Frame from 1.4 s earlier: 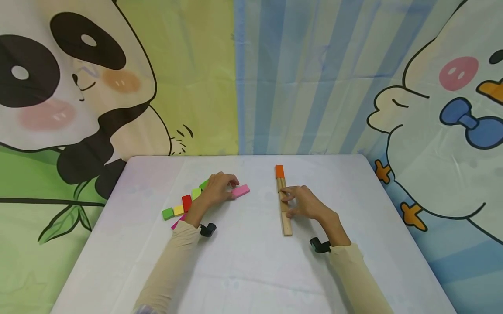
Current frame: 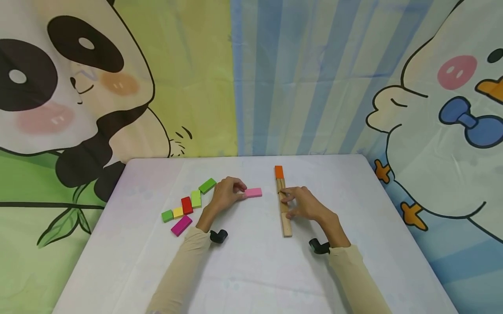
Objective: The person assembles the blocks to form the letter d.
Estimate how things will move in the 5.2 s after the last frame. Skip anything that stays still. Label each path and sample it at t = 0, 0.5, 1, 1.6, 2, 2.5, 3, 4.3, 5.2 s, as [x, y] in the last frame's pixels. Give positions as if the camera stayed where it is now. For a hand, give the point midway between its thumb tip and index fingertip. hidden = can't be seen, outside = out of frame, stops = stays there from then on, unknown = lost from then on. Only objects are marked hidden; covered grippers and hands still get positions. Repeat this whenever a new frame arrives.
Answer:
light pink rectangular block: [253, 193] [259, 193] [263, 193] [266, 192] stops
green rectangular block: [207, 186] [207, 186] [207, 186] [207, 186] [207, 186] [207, 186] [207, 186] [207, 186] [219, 185]
left hand: [244, 193] [250, 192] [254, 192] [258, 192] [260, 191] [261, 191] [261, 191] [207, 178] [218, 186]

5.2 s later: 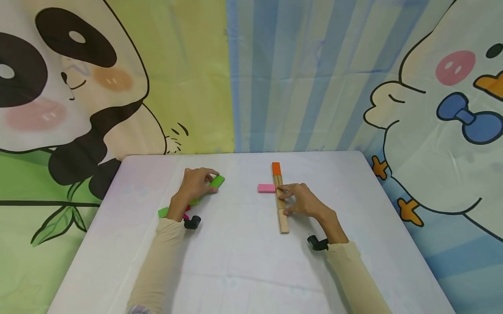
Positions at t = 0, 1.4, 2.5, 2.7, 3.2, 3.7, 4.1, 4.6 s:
green rectangular block: [216, 182] [242, 195] [249, 195] stops
left hand: [215, 183] [239, 196] [246, 196] [247, 196] [247, 196] [237, 191] [194, 194] [191, 197]

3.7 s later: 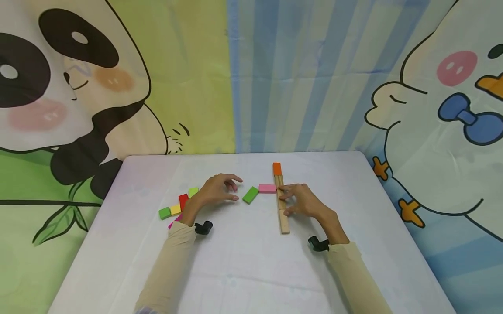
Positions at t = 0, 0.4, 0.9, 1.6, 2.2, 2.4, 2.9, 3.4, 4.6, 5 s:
lime green rectangular block: [193, 193] [193, 193] [196, 196] [224, 208] [230, 212] [232, 213] [236, 214] [238, 214] [244, 213] [244, 213]
left hand: [237, 191] [195, 194] [192, 197] [220, 208] [226, 212] [227, 213] [231, 214] [234, 214] [240, 213] [240, 213]

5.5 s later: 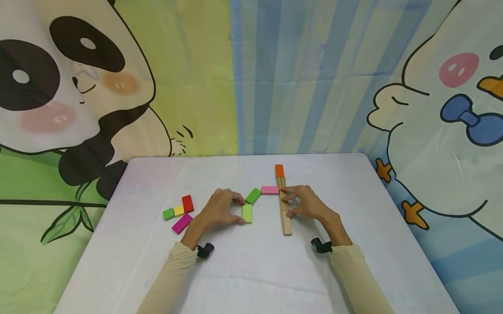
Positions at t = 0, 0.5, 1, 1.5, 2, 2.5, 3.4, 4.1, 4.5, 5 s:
red rectangular block: [188, 203] [188, 204] [187, 204] [197, 203] [216, 212] [227, 223] [245, 237] [250, 237] stops
left hand: [243, 214] [211, 201] [182, 203] [192, 203] [211, 214] [222, 227] [241, 242] [246, 241] stops

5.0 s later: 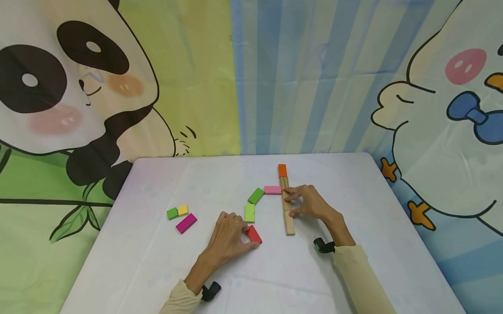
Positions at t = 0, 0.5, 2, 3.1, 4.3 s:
left hand: [250, 240] [251, 240] [252, 237] [212, 217] [180, 221]

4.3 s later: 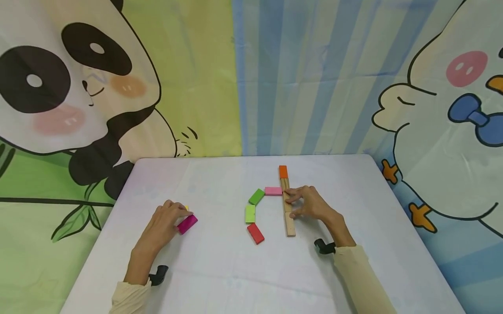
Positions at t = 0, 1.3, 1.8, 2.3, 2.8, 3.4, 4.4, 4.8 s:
magenta rectangular block: [187, 224] [231, 251] [251, 260] [259, 262] [259, 262] [260, 262] [277, 252] [277, 246]
left hand: [181, 222] [225, 256] [246, 269] [257, 268] [252, 257] [255, 259] [270, 253] [269, 248]

